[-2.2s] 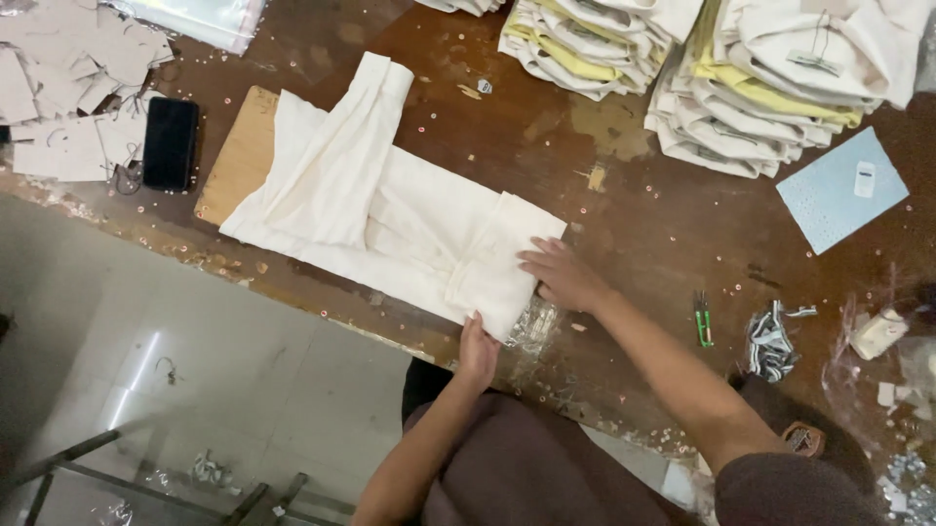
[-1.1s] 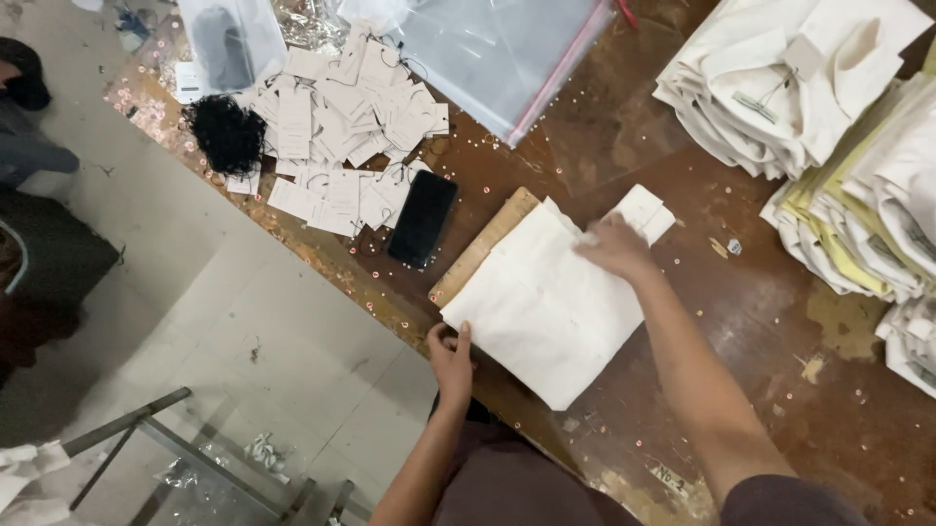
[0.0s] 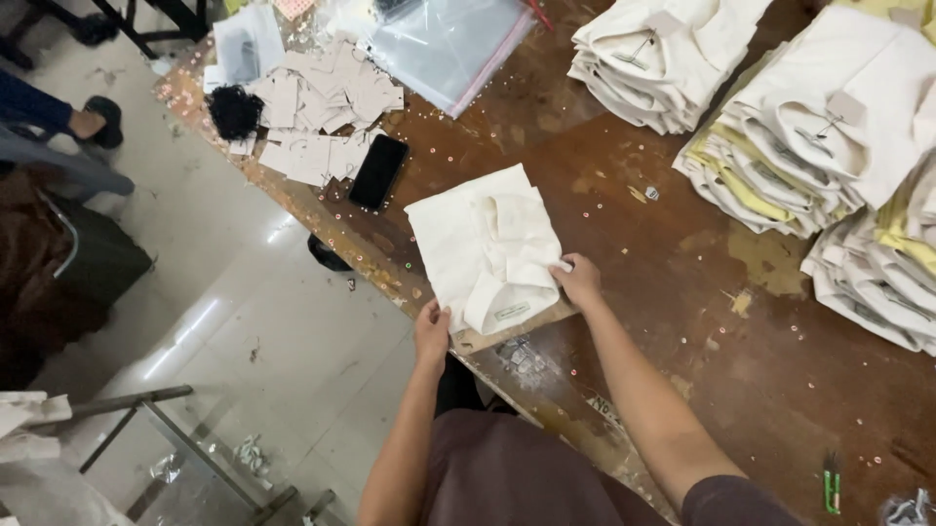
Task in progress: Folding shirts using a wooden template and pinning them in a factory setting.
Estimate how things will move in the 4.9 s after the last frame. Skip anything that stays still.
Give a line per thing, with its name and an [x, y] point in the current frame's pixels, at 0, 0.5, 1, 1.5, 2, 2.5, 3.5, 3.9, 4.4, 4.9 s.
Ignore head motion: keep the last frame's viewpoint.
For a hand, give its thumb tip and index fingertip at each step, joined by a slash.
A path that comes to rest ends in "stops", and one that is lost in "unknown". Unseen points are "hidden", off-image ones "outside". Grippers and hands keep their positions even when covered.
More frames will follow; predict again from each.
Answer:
white collared shirt: [486, 248] [490, 252] [500, 246] [499, 233] [477, 195] [508, 229] [508, 229] [513, 236] stops
wooden folding board: [515, 324] [524, 322] [559, 326] [701, 322] stops
paper hang tag: hidden hidden hidden hidden hidden [355, 62] [556, 307] [567, 329] [543, 345] hidden
left hand: [448, 307]/[441, 299] [456, 306]/[444, 304] [470, 304]/[463, 307] [452, 275]/[446, 284] [372, 96]/[361, 80] [365, 69]/[370, 62] [478, 317]/[493, 302] [501, 303]/[507, 292] [499, 294]/[511, 292] [493, 255]/[496, 260]
right hand: [549, 267]/[563, 257] [554, 261]/[557, 263] [567, 351]/[566, 348] [585, 282]/[610, 272] [445, 203]/[464, 184] [473, 237]/[495, 221] [601, 310]/[596, 314] [513, 317]/[517, 313] [502, 306]/[500, 307] [495, 337]/[496, 329]

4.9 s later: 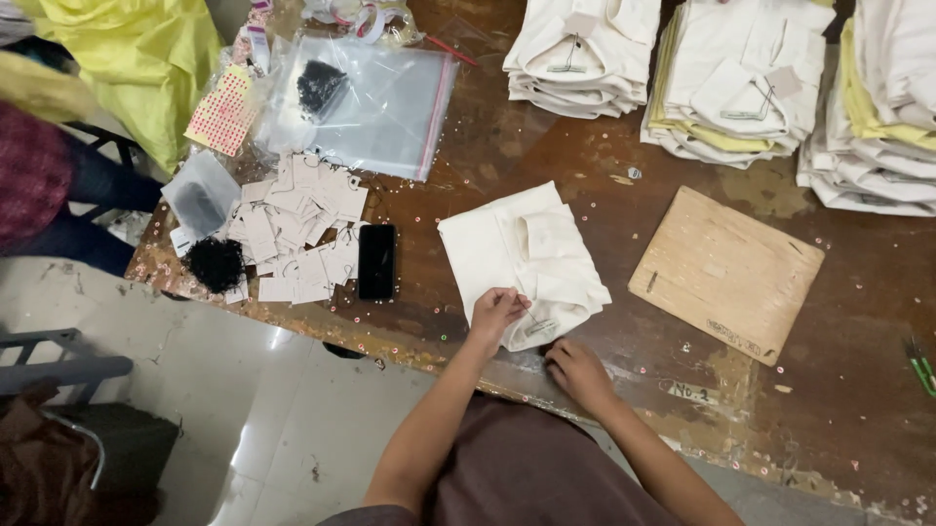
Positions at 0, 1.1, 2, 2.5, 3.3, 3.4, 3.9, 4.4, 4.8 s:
white collared shirt: [524, 266] [524, 257] [519, 257] [518, 255] [508, 243] [508, 240] [582, 202] [687, 221] [758, 60]
paper hang tag: hidden [548, 362] [532, 354] [524, 350] [507, 264] [505, 262] [574, 220] [677, 239] [742, 86]
left hand: [513, 291]/[517, 295] [545, 330]/[554, 302] [531, 321]/[541, 301] [535, 323]/[536, 307] [466, 291]/[443, 275] [486, 285]/[448, 278] [563, 215]/[534, 185] [669, 232]/[640, 210] [726, 70]/[686, 32]
right hand: [550, 366]/[547, 359] [552, 339]/[551, 336] [540, 330]/[539, 327] [536, 327]/[533, 323] [560, 235]/[588, 229] [548, 244]/[571, 241] [618, 208]/[635, 208] [737, 221]/[750, 216] [817, 70]/[867, 44]

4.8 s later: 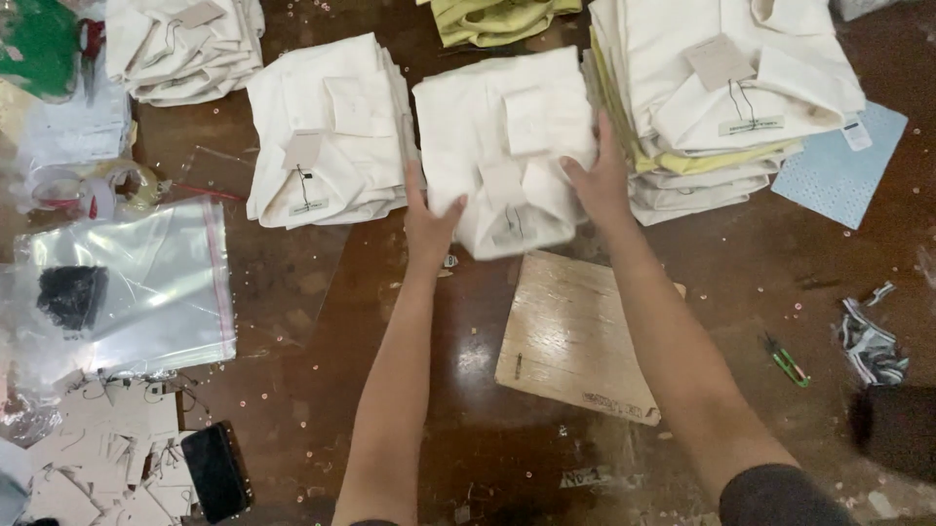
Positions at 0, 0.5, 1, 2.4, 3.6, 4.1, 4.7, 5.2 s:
white collared shirt: [506, 150] [487, 156] [487, 156] [487, 156] [487, 156] [487, 156] hidden hidden
white collared shirt: hidden hidden outside outside outside [453, 446] [481, 376] [491, 386]
paper hang tag: [502, 183] [483, 155] [483, 155] [483, 155] [483, 155] hidden hidden hidden
left hand: [464, 192]/[409, 158] [487, 477]/[492, 449] outside outside outside [344, 461]/[343, 439] [399, 322]/[390, 298] [507, 343]/[499, 310]
right hand: [561, 158]/[602, 111] [537, 481]/[546, 458] outside outside [738, 371]/[729, 336] [519, 417]/[542, 389] [626, 342]/[646, 331] [689, 301]/[701, 308]

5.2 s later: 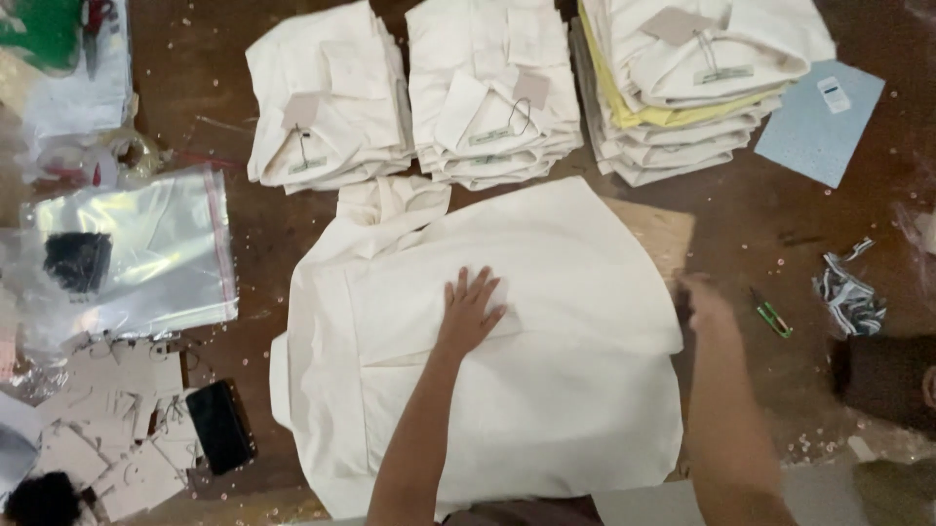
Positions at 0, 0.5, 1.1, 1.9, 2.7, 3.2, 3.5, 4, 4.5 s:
wooden folding board: [655, 238] [710, 309] [355, 368] [319, 355] stops
white collared shirt: [490, 351] [451, 376] [451, 387] [481, 397] [461, 356] [439, 365] [469, 332] [464, 296] [458, 358]
left hand: [505, 310]/[496, 279] [343, 474]/[336, 459] [253, 450]/[248, 433] outside [282, 517]/[260, 499] [298, 449]/[322, 430] [337, 412]/[330, 389] [347, 240]/[317, 221] [325, 401]/[326, 386]
right hand: [679, 271]/[690, 278] [749, 383]/[750, 384] [389, 431]/[404, 396] [599, 508]/[581, 490] [598, 439]/[627, 434] [385, 372]/[370, 365] [574, 384]/[548, 380] [541, 200]/[546, 183] [568, 387]/[573, 371]

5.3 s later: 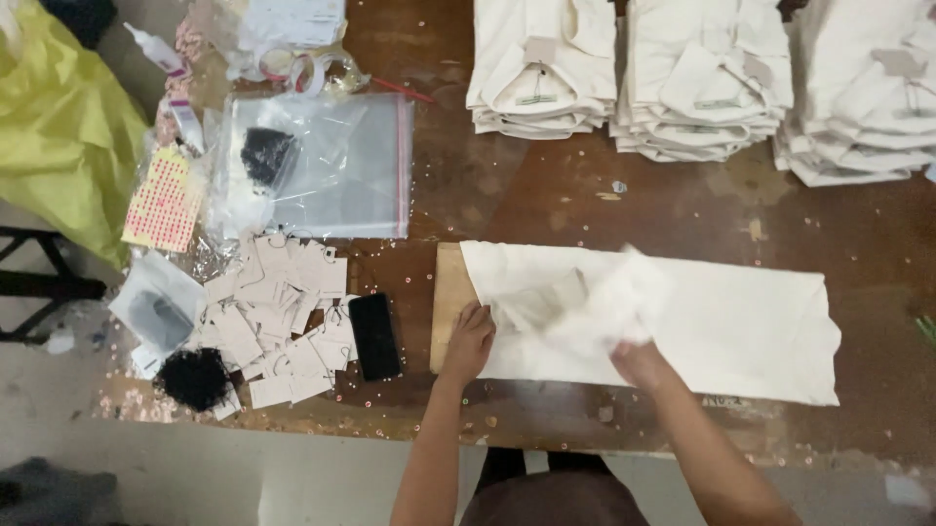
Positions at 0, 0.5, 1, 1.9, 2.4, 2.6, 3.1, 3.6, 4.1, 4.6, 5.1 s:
wooden folding board: [450, 300] [450, 300] [450, 300] [450, 300] [450, 300] [450, 300] [450, 300] [647, 382] [622, 365] [706, 352] [725, 288]
white collared shirt: [643, 321] [643, 326] [658, 323] [634, 314] [607, 319] [566, 315] [514, 309] [562, 333] [574, 351] [556, 334] [528, 320]
left hand: [494, 331]/[493, 335] [518, 324]/[522, 318] [612, 354]/[600, 325] [784, 388]/[775, 380] [773, 403]/[709, 374] [646, 384]/[631, 370] [470, 370]/[461, 378] [553, 437]/[555, 434] [575, 426]/[547, 421] [566, 413]/[545, 411] [510, 387]/[500, 390]
right hand: [583, 330]/[586, 330] [554, 249]/[579, 229] [573, 294]/[571, 268] [773, 277]/[757, 274] [723, 329]/[711, 327] [609, 318]/[604, 318] [495, 266]/[499, 245] [599, 272]/[598, 265] [657, 354]/[655, 347] [797, 362]/[792, 352] [552, 360]/[549, 324]

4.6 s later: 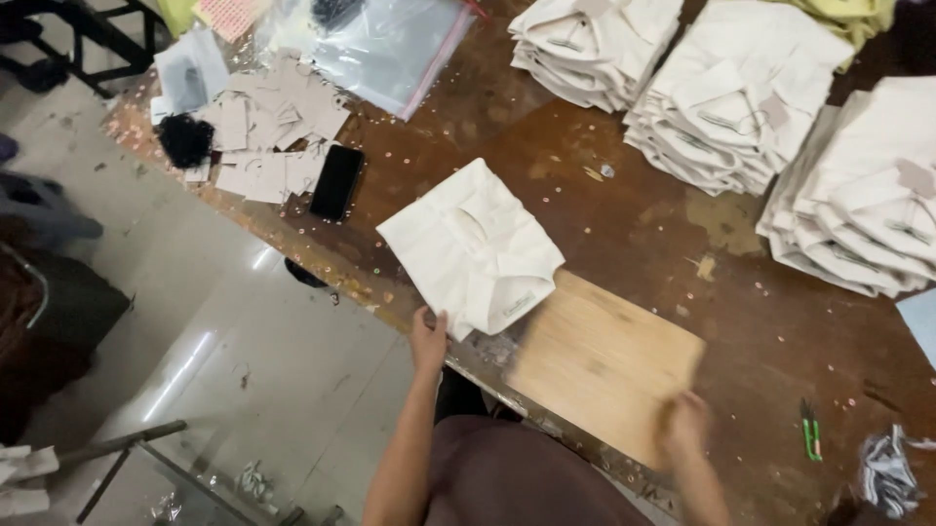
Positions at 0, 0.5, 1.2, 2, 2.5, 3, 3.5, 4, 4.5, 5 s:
wooden folding board: [607, 365] [646, 305] stops
white collared shirt: [472, 251] [455, 226] [448, 191] [490, 236] [480, 249] stops
paper hang tag: hidden hidden [327, 89] [496, 259] [613, 377] [613, 377] [635, 388] [617, 393] [580, 391] [490, 269]
left hand: [442, 315]/[430, 311] [408, 268]/[402, 271] [340, 99]/[330, 97] [477, 270]/[466, 277] [483, 325]/[488, 315] [538, 350]/[528, 362] [623, 395]/[630, 375] [588, 399]/[611, 386] [559, 391]/[570, 381] [492, 260]/[490, 259]
right hand: [670, 399]/[672, 390] [453, 262]/[469, 235] [414, 216]/[436, 196] [530, 296]/[515, 303] [515, 317]/[511, 323] [530, 357]/[540, 352] [668, 480]/[659, 485] [620, 430]/[607, 435] [574, 427]/[573, 429] [497, 291]/[497, 297]

